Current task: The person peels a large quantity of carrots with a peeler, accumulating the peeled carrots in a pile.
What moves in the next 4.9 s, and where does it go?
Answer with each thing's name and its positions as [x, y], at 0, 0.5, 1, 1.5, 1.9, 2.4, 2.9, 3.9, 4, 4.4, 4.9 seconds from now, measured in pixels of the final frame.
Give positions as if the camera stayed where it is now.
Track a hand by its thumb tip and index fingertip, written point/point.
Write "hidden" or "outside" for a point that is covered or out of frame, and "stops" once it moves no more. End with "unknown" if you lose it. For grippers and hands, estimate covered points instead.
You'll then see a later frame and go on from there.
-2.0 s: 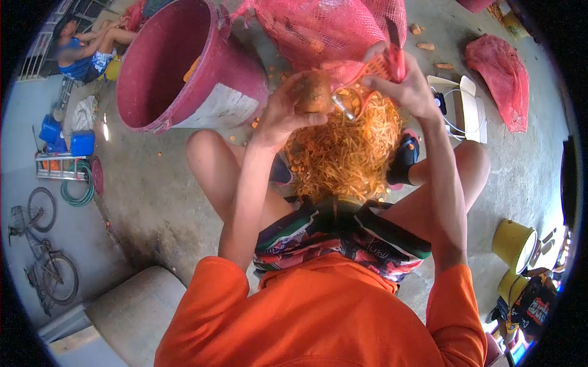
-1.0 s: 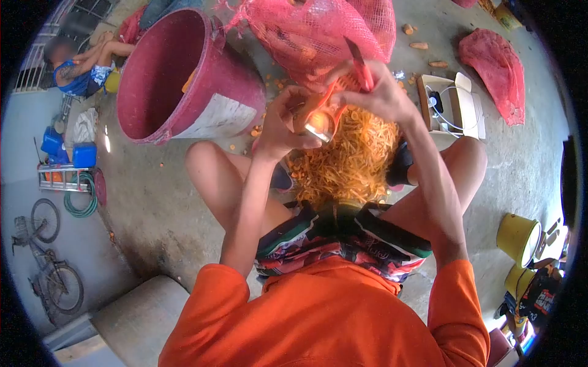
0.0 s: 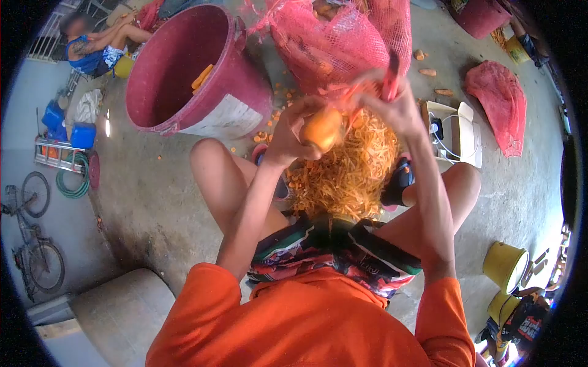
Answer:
short thick carrot: [322, 129] [316, 123] [323, 136] [321, 121] [322, 119] [314, 134] [315, 119] [315, 125] [311, 113] [320, 114] [311, 119]
orange plastic peeler: [350, 99] [351, 94] [363, 89] [353, 108] [349, 114] [364, 86] [360, 97] [368, 83] [359, 90] [353, 106] [362, 83]
red-handled utility knife: [391, 78] [397, 77] [399, 74] [393, 85] [392, 87] [406, 71] [407, 76] [414, 71] [415, 73] [404, 88] [412, 69]
left hand: [318, 156]/[322, 100] [315, 154]/[322, 98] [318, 164]/[325, 106] [326, 151]/[326, 99] [323, 150]/[320, 94] [310, 164]/[324, 105] [315, 146]/[319, 95] [301, 153]/[316, 93] [303, 142]/[317, 87] [314, 142]/[323, 91] [298, 143]/[312, 90]
right hand: [355, 94]/[355, 86] [360, 97]/[357, 87] [363, 87]/[359, 77] [359, 96]/[357, 83] [352, 105]/[349, 92] [365, 80]/[366, 69] [361, 93]/[360, 80] [368, 82]/[368, 69] [367, 85]/[368, 74] [357, 93]/[359, 76] [374, 75]/[376, 64]

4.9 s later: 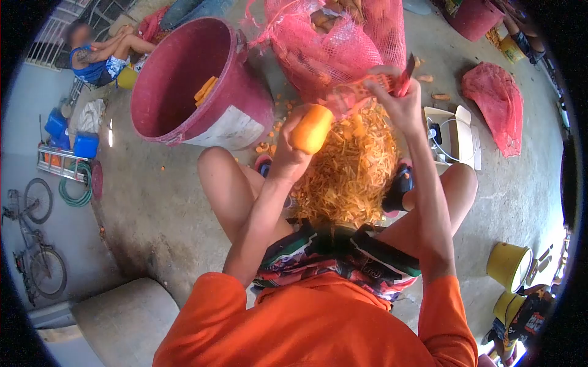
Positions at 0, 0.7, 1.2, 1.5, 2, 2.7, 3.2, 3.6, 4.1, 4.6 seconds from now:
short thick carrot: [311, 128] [307, 113] [300, 117] [285, 119] [311, 139] [311, 136] [311, 128] [300, 131] [311, 122] [310, 120]
orange plastic peeler: [358, 93] [333, 148] [380, 158] [364, 141] [314, 104] [307, 97] [306, 99] [300, 97] [314, 92] [291, 89]
red-handled utility knife: [405, 77] [329, 125] [361, 135] [368, 118] [360, 88] [330, 131] [321, 140] [333, 123] [332, 115] [327, 112]
left hand: [300, 151]/[312, 100] [318, 135]/[300, 94] [306, 140]/[300, 98] [260, 105]/[294, 107] [297, 108]/[318, 117] [298, 113]/[312, 106] [288, 104]/[310, 108] [280, 107]/[305, 107] [295, 114]/[313, 109] [280, 110]/[292, 100]
right hand: [370, 84]/[371, 74] [335, 135]/[327, 121] [362, 138]/[368, 134] [361, 123]/[370, 125] [362, 87]/[356, 97] [305, 157]/[331, 140] [307, 148]/[327, 138] [314, 155]/[328, 118] [311, 150]/[328, 113] [301, 146]/[326, 114]

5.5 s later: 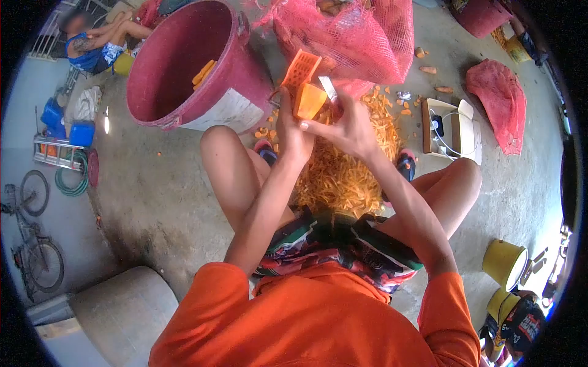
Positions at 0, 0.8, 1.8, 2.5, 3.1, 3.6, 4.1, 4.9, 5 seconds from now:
short thick carrot: [309, 101] [305, 102] [312, 111] [303, 108] [301, 112] [298, 111] [299, 117] hidden hidden
orange plastic peeler: [297, 73] [283, 79] [294, 70] [282, 73] [277, 75] [276, 74] [282, 78] [164, 55] [232, 37]
red-handled utility knife: [333, 97] [309, 117] [327, 103] [309, 125] [319, 105] [307, 127] [310, 120] [372, 71] [368, 48]
left hand: [279, 91]/[305, 80] [273, 95]/[296, 86] [282, 86]/[303, 88] [270, 88]/[289, 89] [262, 92]/[292, 88] [262, 92]/[284, 83] [266, 94]/[291, 84] [151, 68]/[168, 66] [212, 45]/[243, 55]
right hand: [302, 126]/[330, 103] [299, 122]/[317, 129] [302, 136]/[323, 101] [294, 132]/[321, 139] [296, 137]/[323, 112] [293, 137]/[317, 139] [300, 139]/[320, 132] [370, 89]/[366, 67] [360, 64]/[355, 40]

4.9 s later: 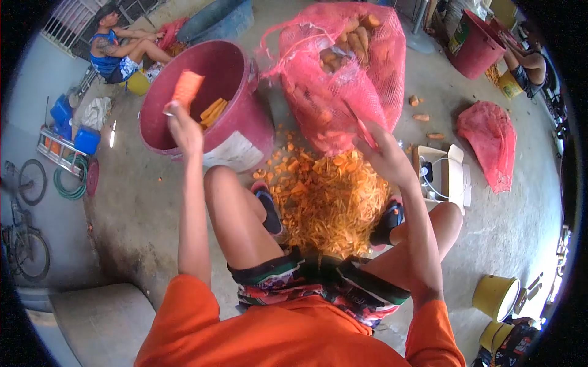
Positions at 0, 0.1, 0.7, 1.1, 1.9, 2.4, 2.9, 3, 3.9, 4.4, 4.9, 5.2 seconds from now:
long tapered carrot: hidden hidden hidden [341, 21] [307, 138] [294, 151] [307, 159] [306, 159] [304, 165] [295, 163] [306, 171] [306, 167]
orange plastic peeler: [184, 92] [245, 88] [401, 94] [389, 97] [328, 155] [350, 151] [333, 167] [331, 168] [334, 163] [344, 148] [320, 162] [333, 149]
red-handled utility knife: [361, 127] [358, 108] [435, 86] [423, 83] [331, 143] [343, 131] [323, 148] [320, 151] [325, 143] [363, 128] [346, 147] [362, 135]
left hand: [172, 102]/[185, 101] [228, 94]/[253, 105] [346, 34]/[352, 32] [346, 22]/[342, 12] [315, 144]/[311, 138] [285, 130]/[302, 130] [303, 135]/[315, 128] [303, 135]/[315, 128] [304, 142]/[315, 143] [288, 142]/[304, 141] [309, 143]/[319, 135] [308, 145]/[320, 139]
right hand: [358, 143]/[356, 123] [350, 122]/[348, 99] [415, 85]/[411, 88] [408, 84]/[402, 90] [330, 145]/[330, 141] [350, 128]/[351, 134] [329, 156]/[332, 143] [324, 161]/[331, 147] [327, 152]/[337, 147] [346, 152]/[347, 138] [325, 161]/[323, 146] [342, 151]/[340, 137]

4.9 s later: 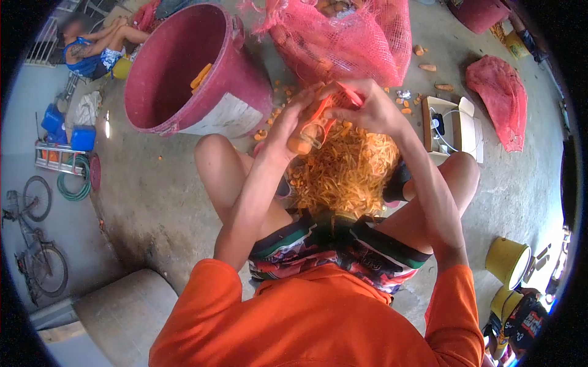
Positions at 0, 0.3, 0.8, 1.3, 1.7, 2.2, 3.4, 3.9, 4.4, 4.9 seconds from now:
orange plastic peeler: [323, 116] [337, 99] [324, 119] [357, 72] [337, 95] [323, 119] [356, 77] [332, 123] [353, 79] [324, 128]
red-handled utility knife: [352, 95] [369, 81] [356, 97] [389, 57] [378, 77] [360, 95] [394, 63] [364, 106] [391, 66] [358, 107]
left hand: [308, 95]/[319, 86] [307, 98]/[321, 90] [309, 97]/[330, 98] [310, 99]/[325, 102] [311, 95]/[324, 89] [314, 91]/[327, 90] [313, 101]/[328, 94] [316, 93]/[328, 83] [312, 102]/[327, 95] [314, 92]/[333, 91]
right hand: [329, 114]/[325, 96] [348, 101]/[344, 85] [340, 107]/[335, 96] [362, 79]/[362, 65] [348, 96]/[346, 85] [339, 106]/[335, 95] [361, 88]/[363, 82] [340, 116]/[331, 107] [359, 78]/[358, 69] [336, 127]/[328, 111]

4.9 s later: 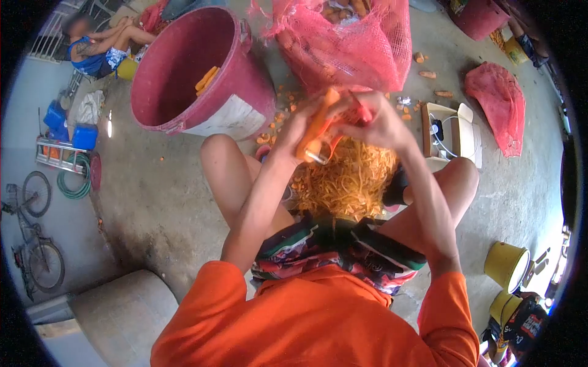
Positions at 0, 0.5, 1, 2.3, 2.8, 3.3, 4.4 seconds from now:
long tapered carrot: [317, 127] [315, 129] [318, 128] [303, 114] [204, 93] hidden hidden
orange plastic peeler: [329, 128] [355, 81] [333, 126] [335, 133] [361, 144] [302, 112] [304, 123]
red-handled utility knife: [361, 109] [390, 67] [369, 107] [325, 118] [350, 123] [324, 117] [309, 140]
left hand: [319, 95]/[337, 94] [320, 100]/[332, 95] [321, 95]/[331, 87] [314, 123]/[304, 110] [172, 77]/[206, 61] [315, 112]/[326, 109] [307, 114]/[316, 112]
right hand: [340, 127]/[332, 112] [359, 88]/[356, 74] [347, 121]/[341, 110] [335, 127]/[326, 109] [341, 137]/[363, 135] [334, 138]/[340, 101] outside

